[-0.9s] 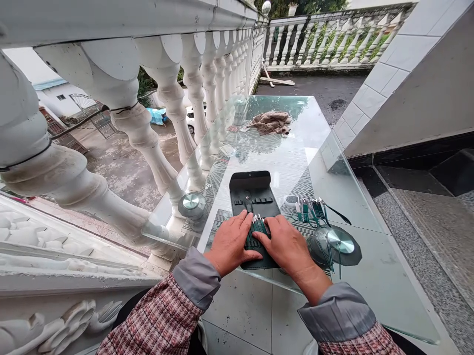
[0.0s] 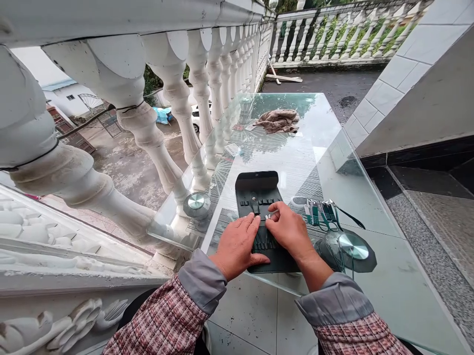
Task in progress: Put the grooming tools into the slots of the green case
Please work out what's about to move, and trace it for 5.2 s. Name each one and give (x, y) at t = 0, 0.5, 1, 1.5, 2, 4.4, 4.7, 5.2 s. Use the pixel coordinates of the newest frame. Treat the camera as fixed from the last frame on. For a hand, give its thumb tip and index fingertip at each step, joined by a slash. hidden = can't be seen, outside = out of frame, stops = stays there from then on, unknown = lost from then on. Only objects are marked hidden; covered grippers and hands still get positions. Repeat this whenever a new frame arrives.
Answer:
slim green grooming tool: (271, 216) (308, 234) hidden hidden hidden hidden hidden hidden
green tool with silver tip: (269, 230) (269, 230) (269, 230) (269, 230) (271, 229) (332, 245) hidden hidden
right hand: (272, 221)/(268, 213) (307, 224)/(304, 217) (277, 229)/(278, 231) (269, 222)/(271, 226) (269, 217)/(272, 228) (321, 230)/(322, 228) (313, 238)/(313, 234) (292, 236)/(288, 236)

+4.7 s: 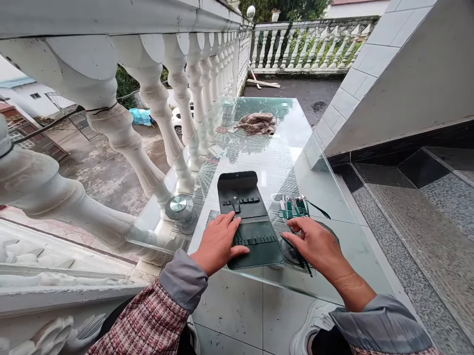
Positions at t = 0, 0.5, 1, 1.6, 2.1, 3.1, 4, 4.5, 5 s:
left hand: (248, 251)/(241, 220) (227, 230)/(231, 224) (229, 228)/(236, 226) (228, 230)/(235, 220) (229, 231)/(233, 219) (230, 231)/(238, 221) (230, 234)/(239, 224) (231, 232)/(237, 222) (229, 231)/(235, 225)
right hand: (286, 232)/(287, 228) (268, 231)/(265, 232) (238, 224)/(241, 227) (239, 224)/(240, 228) (240, 223)/(238, 225) (240, 221)/(240, 218) (240, 221)/(237, 220) (243, 219)/(237, 216) (241, 223)/(237, 221)

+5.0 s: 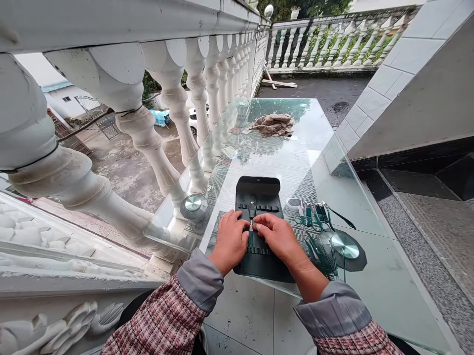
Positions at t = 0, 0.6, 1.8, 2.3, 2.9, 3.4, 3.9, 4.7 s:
thin green pick: (252, 234) (252, 235) hidden hidden (257, 229) (292, 241) hidden hidden
left hand: (244, 233)/(250, 228) (246, 235)/(252, 228) (255, 233)/(253, 232) (253, 226)/(254, 227) (255, 215)/(255, 218) (246, 228)/(247, 231) (243, 234)/(243, 234) (240, 234)/(241, 237)
right hand: (257, 225)/(252, 223) (255, 228)/(256, 219) (281, 235)/(277, 233) (262, 242)/(257, 245) (262, 238)/(259, 232) (288, 244)/(285, 228) (266, 261)/(264, 250) (252, 257)/(256, 263)

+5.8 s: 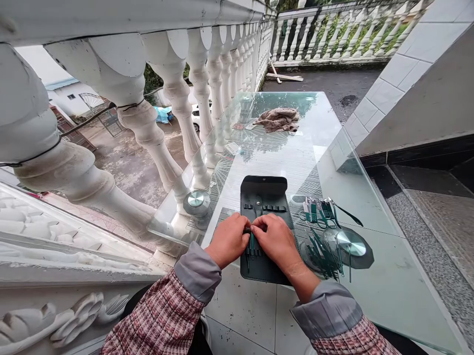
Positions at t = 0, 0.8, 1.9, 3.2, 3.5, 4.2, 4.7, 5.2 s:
flat green manicure tool: (251, 242) (268, 218) hidden hidden hidden hidden hidden hidden
short dark green grooming tool: (247, 258) (247, 258) (247, 258) hidden hidden (271, 230) (286, 242) (339, 243)
left hand: (244, 233)/(249, 231) (244, 233)/(247, 234) (244, 228)/(247, 231) (250, 234)/(249, 226) (246, 227)/(250, 216) (271, 237)/(271, 224) (273, 246)/(278, 228) (265, 238)/(271, 230)
right hand: (255, 226)/(255, 231) (281, 206)/(282, 209) (304, 246)/(295, 244) (250, 251)/(255, 253) (251, 252)/(255, 256) (271, 245)/(271, 238) (283, 252)/(282, 225) (331, 235)/(333, 235)

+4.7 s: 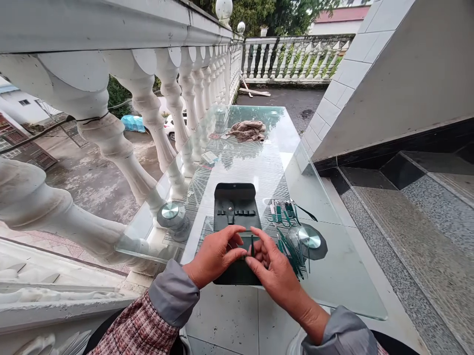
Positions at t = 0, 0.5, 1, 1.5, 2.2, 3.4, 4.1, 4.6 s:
short dark green grooming tool: (252, 246) (297, 241) hidden hidden hidden hidden hidden hidden
slender metal-tipped pick: hidden hidden hidden hidden (309, 252) (307, 243) (303, 238) (291, 234)
left hand: (242, 252)/(246, 233) (236, 244)/(241, 236) (238, 244)/(244, 238) (239, 227)/(245, 225) (233, 219)/(239, 218) (227, 238)/(230, 235) (250, 254)/(251, 246) (257, 270)/(256, 245)
right hand: (250, 256)/(250, 230) (291, 235)/(294, 234) (293, 237)/(294, 236) (330, 231)/(328, 237) (309, 246)/(317, 254) (314, 241)/(315, 246) (317, 245)/(308, 241) (292, 232)/(287, 224)

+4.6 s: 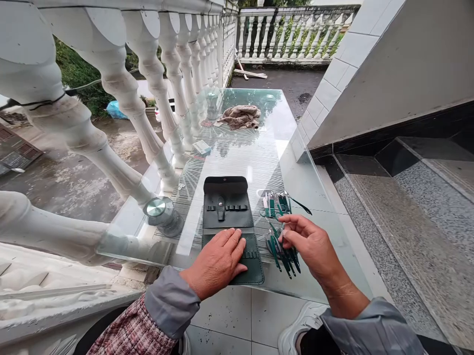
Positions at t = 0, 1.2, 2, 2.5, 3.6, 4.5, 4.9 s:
slender metal-tipped pick: (282, 233) (252, 241) (252, 245) (253, 249) stops
right hand: (284, 231)/(279, 222) (249, 227)/(248, 224) (253, 232)/(247, 225) (256, 240)/(248, 238) (321, 214)/(319, 213) (291, 239)/(293, 246) (299, 239)/(296, 244)

